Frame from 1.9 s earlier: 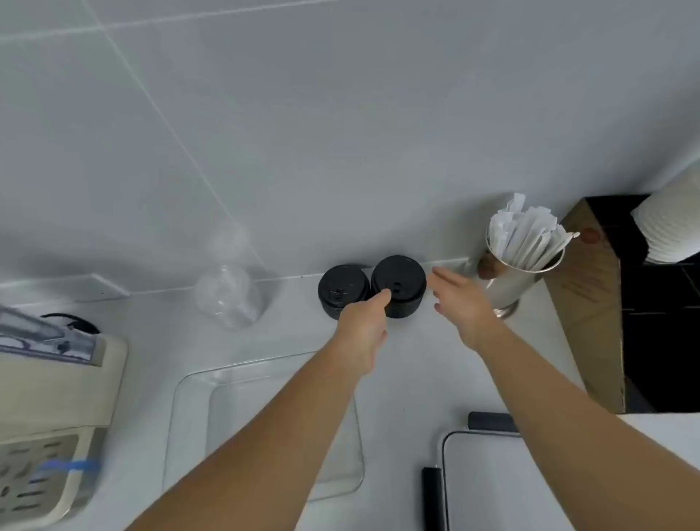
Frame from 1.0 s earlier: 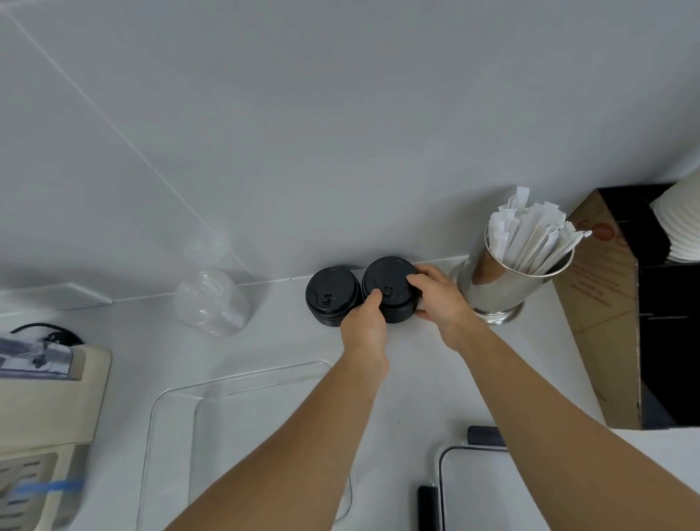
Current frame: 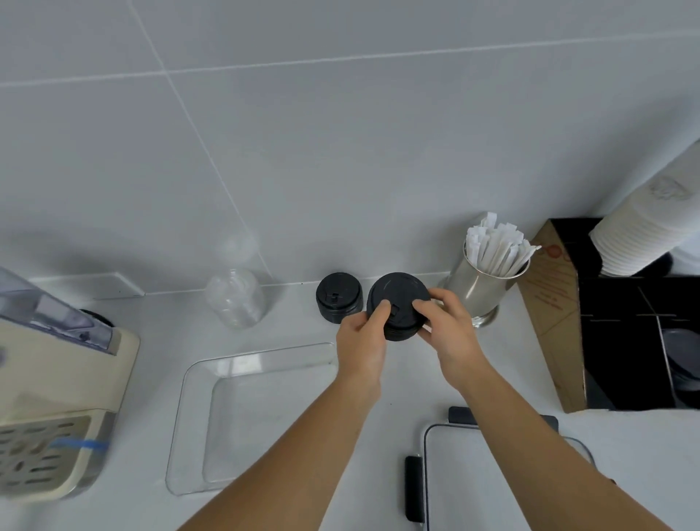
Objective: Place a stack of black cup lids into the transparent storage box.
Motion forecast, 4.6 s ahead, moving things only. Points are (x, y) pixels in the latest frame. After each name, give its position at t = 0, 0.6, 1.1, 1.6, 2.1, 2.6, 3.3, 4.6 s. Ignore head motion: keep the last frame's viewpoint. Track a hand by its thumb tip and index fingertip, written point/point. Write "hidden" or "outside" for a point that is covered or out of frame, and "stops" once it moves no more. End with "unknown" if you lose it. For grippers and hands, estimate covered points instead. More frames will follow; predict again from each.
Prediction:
stack of black cup lids: (398, 305) (351, 345) (270, 397) (248, 420) (255, 419) (250, 409) (231, 411) (262, 408)
left hand: (391, 300)/(392, 315) (332, 337)/(325, 336) (249, 401)/(255, 373) (225, 416)/(244, 395) (239, 407)/(253, 380) (242, 420)/(249, 373) (206, 401)/(236, 388) (244, 378)/(263, 367)
right hand: (413, 303)/(415, 293) (374, 339)/(379, 321) (301, 384)/(313, 359) (255, 416)/(278, 364) (255, 428)/(274, 368) (260, 401)/(274, 356) (243, 404)/(263, 347) (288, 416)/(278, 379)

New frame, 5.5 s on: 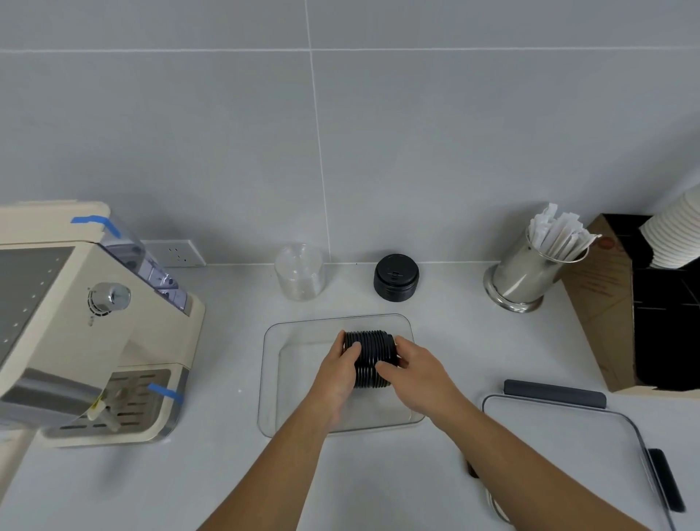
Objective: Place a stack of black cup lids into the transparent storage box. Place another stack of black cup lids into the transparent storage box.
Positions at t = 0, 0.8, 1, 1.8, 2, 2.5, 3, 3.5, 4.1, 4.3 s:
stack of black cup lids: (370, 358) (384, 352) stops
left hand: (358, 346)/(358, 332) (378, 336)/(380, 328) (377, 336)/(384, 329) (378, 341)/(380, 326) (376, 342)/(376, 326) (366, 336)/(368, 327) (353, 349)/(363, 349) (316, 353)/(334, 354) (329, 274)/(338, 282) (343, 259)/(348, 264)
right hand: (380, 365)/(373, 353) (410, 372)/(403, 338) (404, 359)/(407, 334) (405, 352)/(411, 325) (407, 351)/(408, 326) (412, 350)/(397, 337) (421, 354)/(417, 344) (437, 355)/(435, 342) (448, 275)/(443, 269) (446, 260)/(440, 258)

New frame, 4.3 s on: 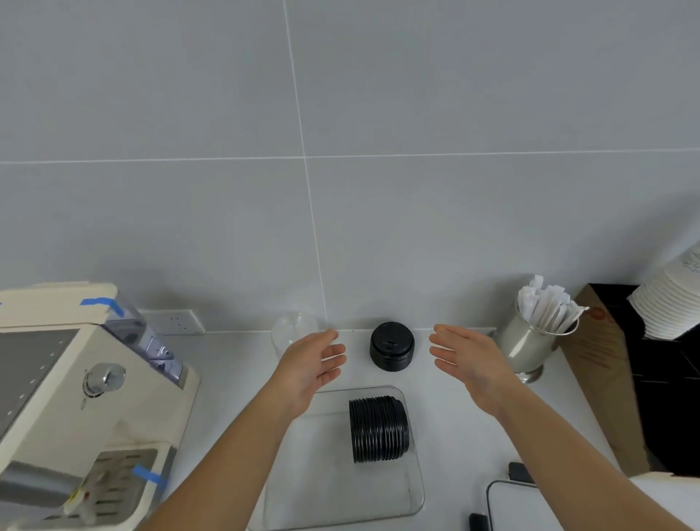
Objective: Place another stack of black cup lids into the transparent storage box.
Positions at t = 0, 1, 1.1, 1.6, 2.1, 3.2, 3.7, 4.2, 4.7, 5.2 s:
stack of black cup lids: (392, 346) (392, 343) (392, 343) (392, 340) (397, 331) (374, 393) (370, 420) (367, 465) (375, 475) (378, 473)
left hand: (335, 334)/(340, 338) (379, 335)/(377, 344) (381, 333)/(382, 343) (382, 333)/(382, 336) (384, 331)/(381, 329) (350, 393)/(355, 373) (343, 435)/(345, 403) (337, 440)/(349, 443) (354, 442)/(359, 460) (356, 453)/(366, 458)
right hand: (435, 335)/(430, 332) (406, 336)/(407, 350) (404, 336)/(401, 344) (404, 335)/(406, 339) (408, 325)/(411, 326) (389, 393)/(391, 369) (386, 437)/(383, 391) (384, 488)/(371, 433) (388, 501)/(375, 448) (393, 497)/(376, 449)

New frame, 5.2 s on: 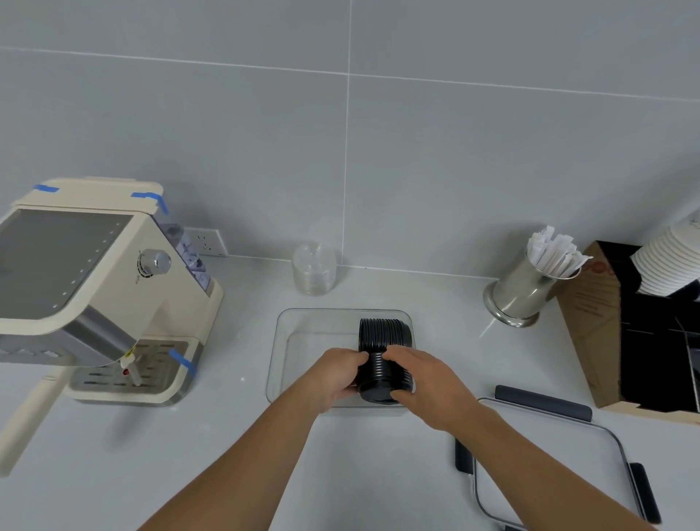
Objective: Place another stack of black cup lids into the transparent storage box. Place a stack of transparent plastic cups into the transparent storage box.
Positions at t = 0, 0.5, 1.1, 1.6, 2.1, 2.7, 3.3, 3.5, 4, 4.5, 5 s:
left hand: (365, 358)/(372, 365) (379, 367)/(381, 366) (381, 366)/(377, 373) (373, 361)/(368, 370) (357, 366)/(356, 372) (267, 321)/(280, 323) (255, 275)/(265, 281) (267, 269)/(275, 276) (299, 257)/(300, 264) (304, 262)/(306, 267) (305, 258)/(307, 266)
right hand: (395, 391)/(384, 355) (393, 388)/(391, 350) (412, 373)/(403, 347) (415, 371)/(404, 368) (424, 375)/(428, 372) (390, 320)/(385, 318) (357, 261)/(355, 263) (347, 258)/(345, 260) (325, 258)/(326, 260) stops

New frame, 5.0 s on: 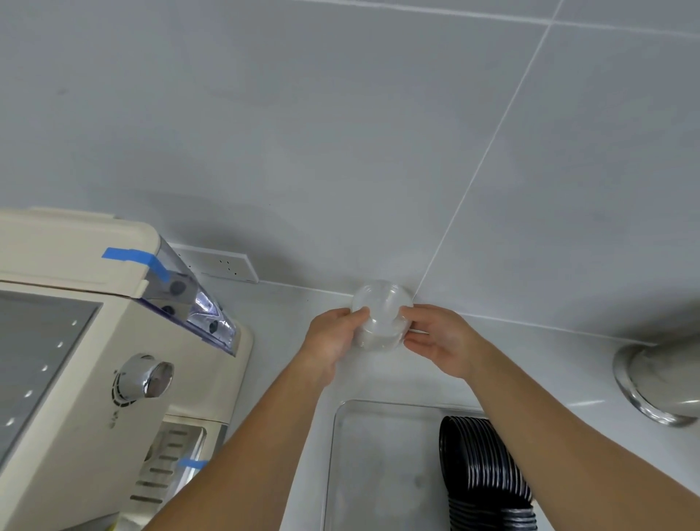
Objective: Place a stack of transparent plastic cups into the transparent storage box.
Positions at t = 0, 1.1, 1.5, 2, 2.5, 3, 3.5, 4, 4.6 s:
stack of transparent plastic cups: (382, 315) (400, 339) (404, 398) (405, 473) (393, 511) (381, 479) (380, 479) (379, 483) (375, 478)
left hand: (368, 309)/(367, 313) (381, 337)/(374, 336) (382, 403)/(374, 394) (390, 494)/(370, 456) (377, 527)/outside (370, 501)/(367, 474) (373, 505)/(372, 471) (371, 502)/(371, 475) outside
right hand: (397, 315)/(394, 315) (428, 335)/(423, 324) (438, 395)/(431, 380) (436, 479)/(433, 458) (419, 490)/(408, 483) (391, 459)/(384, 449) (394, 451)/(386, 452) (397, 463)/(386, 466) (394, 478)/(388, 483)

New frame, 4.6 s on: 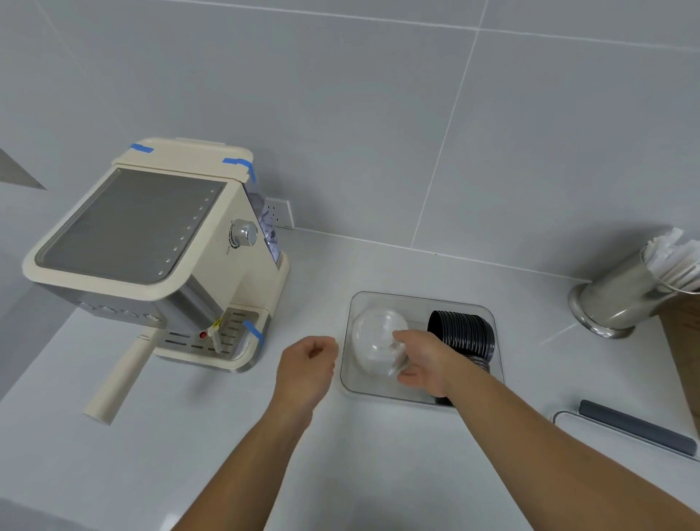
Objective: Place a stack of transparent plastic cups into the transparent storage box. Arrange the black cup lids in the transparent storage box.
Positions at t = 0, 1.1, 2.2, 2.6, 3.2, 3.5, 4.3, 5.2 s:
stack of black cup lids: (472, 369) (472, 369) (472, 369) (472, 369) (472, 369) (478, 384) (474, 383) (473, 373)
left hand: (334, 347)/(342, 345) (343, 344)/(357, 335) (347, 350)/(337, 329) (350, 346)/(351, 332) (445, 366)/(435, 377) (464, 355)/(446, 374) (463, 359)/(449, 377) (458, 353)/(451, 366)
right hand: (391, 338)/(387, 350) (388, 324)/(385, 336) (390, 330)/(390, 328) (416, 355)/(418, 345) (498, 377)/(493, 351) (481, 384)/(478, 351) (488, 366)/(483, 340) (475, 394)/(475, 352)

